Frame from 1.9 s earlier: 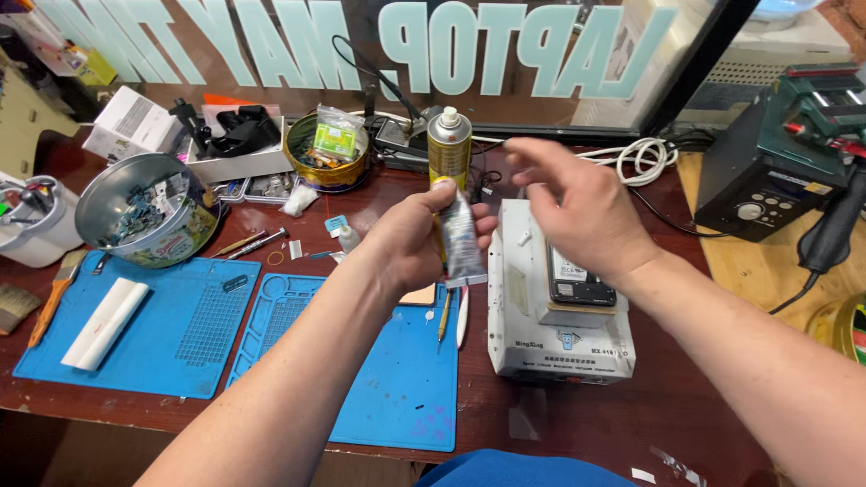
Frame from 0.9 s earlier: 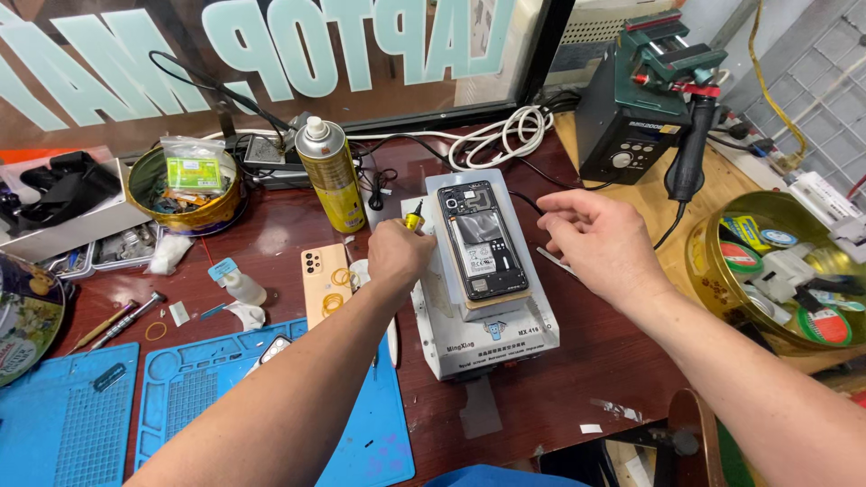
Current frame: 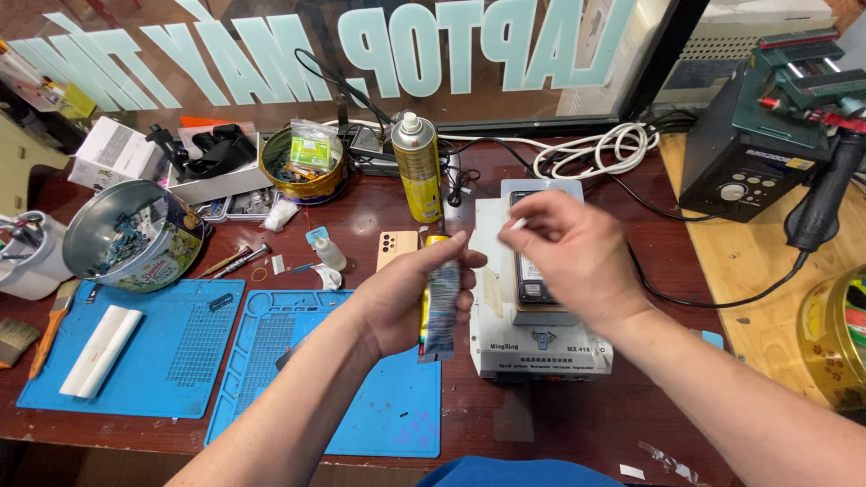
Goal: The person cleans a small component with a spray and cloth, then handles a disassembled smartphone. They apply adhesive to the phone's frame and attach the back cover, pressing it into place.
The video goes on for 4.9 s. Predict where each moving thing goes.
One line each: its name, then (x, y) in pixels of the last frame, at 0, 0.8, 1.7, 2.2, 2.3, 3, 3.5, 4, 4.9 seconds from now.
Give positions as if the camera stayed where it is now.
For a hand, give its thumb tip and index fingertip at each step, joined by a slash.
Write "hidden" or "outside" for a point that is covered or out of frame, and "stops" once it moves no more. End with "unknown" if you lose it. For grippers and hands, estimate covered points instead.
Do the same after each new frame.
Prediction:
yellow T-7000 glue tube: (438, 300) (525, 315) (540, 306) (521, 300) (519, 299) (521, 288) (531, 237) (547, 236) (383, 267)
small white glue cap: (516, 226) (587, 217) (576, 205) (557, 205) (555, 204) (562, 192) (551, 209) (567, 217) (397, 249)
left hand: (462, 243)/(479, 264) (568, 265)/(560, 284) (572, 259)/(578, 273) (553, 252)/(563, 264) (551, 252)/(562, 261) (549, 246)/(565, 238) (560, 235)/(559, 245) (571, 251)/(546, 230) (394, 282)/(390, 268)
right hand: (508, 234)/(512, 217) (600, 200)/(598, 197) (593, 186)/(587, 187) (570, 184)/(566, 184) (569, 185)/(564, 184) (576, 174)/(567, 165) (558, 198)/(550, 191) (570, 197)/(569, 223) (448, 234)/(454, 229)

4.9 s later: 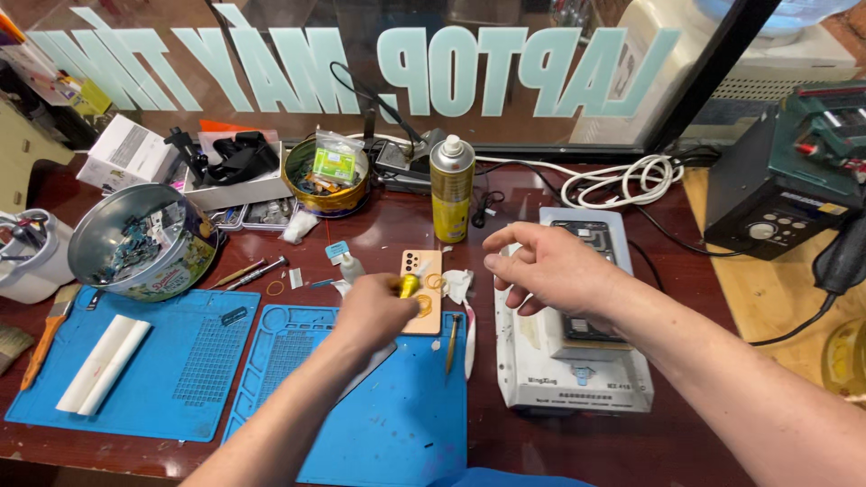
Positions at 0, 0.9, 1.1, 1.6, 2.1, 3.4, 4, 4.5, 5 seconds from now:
yellow T-7000 glue tube: (406, 287) (265, 313) stops
small white glue cap: (421, 269) (302, 280) stops
black phone back cover: (372, 363) (336, 359) (331, 368) (514, 257) (593, 277) (590, 265) (605, 274) (637, 238) (646, 206)
opened smartphone body: (590, 275) (590, 275) (590, 275) (590, 275) (590, 275) (590, 275) (587, 279) (605, 240) (597, 206)
left hand: (416, 303)/(410, 287) (351, 384)/(323, 345) (338, 360)/(332, 349) (493, 271)/(487, 276) (529, 227)/(534, 219) (544, 231)/(546, 228) (573, 252)/(562, 256) (591, 222)/(594, 226) (595, 203)/(594, 199)
right hand: (485, 260)/(487, 255) (430, 287)/(427, 286) (449, 285)/(443, 285) (488, 311)/(525, 249) (568, 301)/(597, 281) (566, 305)/(603, 258) (576, 289)/(616, 253) (644, 247)/(623, 250) (634, 249)/(618, 254)

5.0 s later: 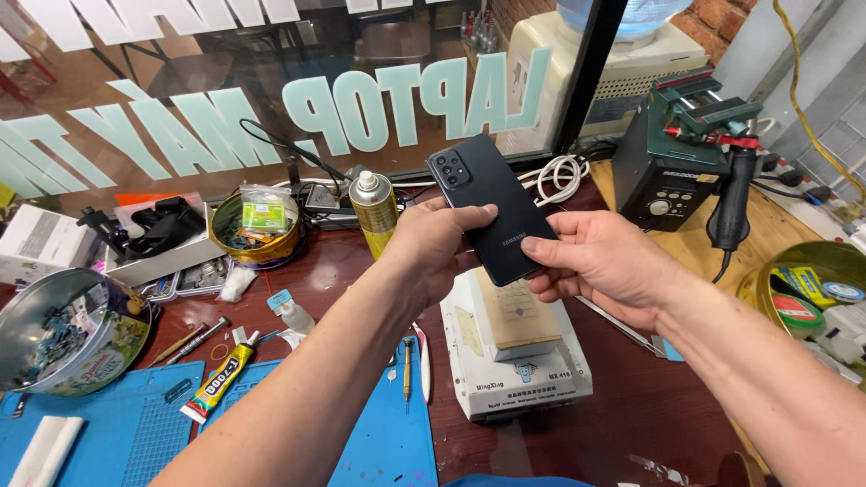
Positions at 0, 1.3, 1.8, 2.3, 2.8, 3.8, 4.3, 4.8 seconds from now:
black phone back cover: (492, 210) (455, 233) (467, 242) (440, 240) (355, 247) (276, 329) (340, 303) (399, 298)
opened smartphone body: (492, 212) (450, 231) (464, 243) (438, 244) (350, 251) (257, 331) (323, 305) (396, 300)
yellow rubber band: (368, 335) (368, 335) (368, 335) (368, 335) (368, 335) (366, 323) (366, 233) (500, 254)
left hand: (492, 210)/(492, 206) (465, 247)/(463, 227) (472, 247)/(469, 228) (431, 221)/(443, 224) (344, 229)/(362, 228) (268, 301)/(286, 303) (326, 255)/(355, 259) (378, 249)/(415, 253)
right hand: (531, 243)/(523, 250) (481, 206)/(467, 193) (487, 180)/(468, 187) (456, 244)/(460, 258) (383, 250)/(383, 265) (374, 314)/(378, 313) (384, 228)/(392, 226) (506, 251)/(509, 251)

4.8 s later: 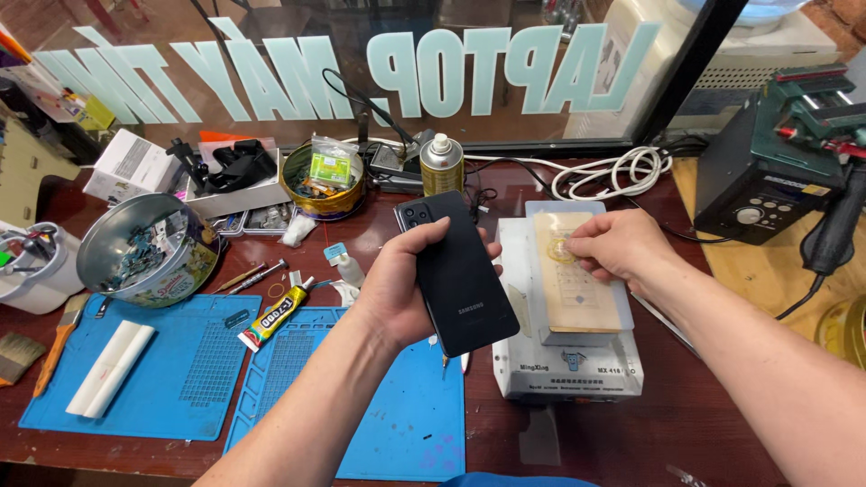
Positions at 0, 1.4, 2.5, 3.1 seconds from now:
black phone back cover: (456, 273) (456, 180) (518, 286) (505, 274)
opened smartphone body: (456, 275) (456, 183) (518, 286) (505, 274)
yellow rubber band: (562, 248) (485, 200) (522, 324) (520, 294)
yellow rubber band: hidden hidden (543, 170) (504, 213)
left hand: (444, 221)/(478, 232) (397, 124)/(448, 135) (531, 235)/(525, 203) (503, 204)/(520, 199)
right hand: (568, 245)/(570, 246) (509, 287)/(507, 276) (561, 162)/(556, 158) (553, 170)/(545, 148)

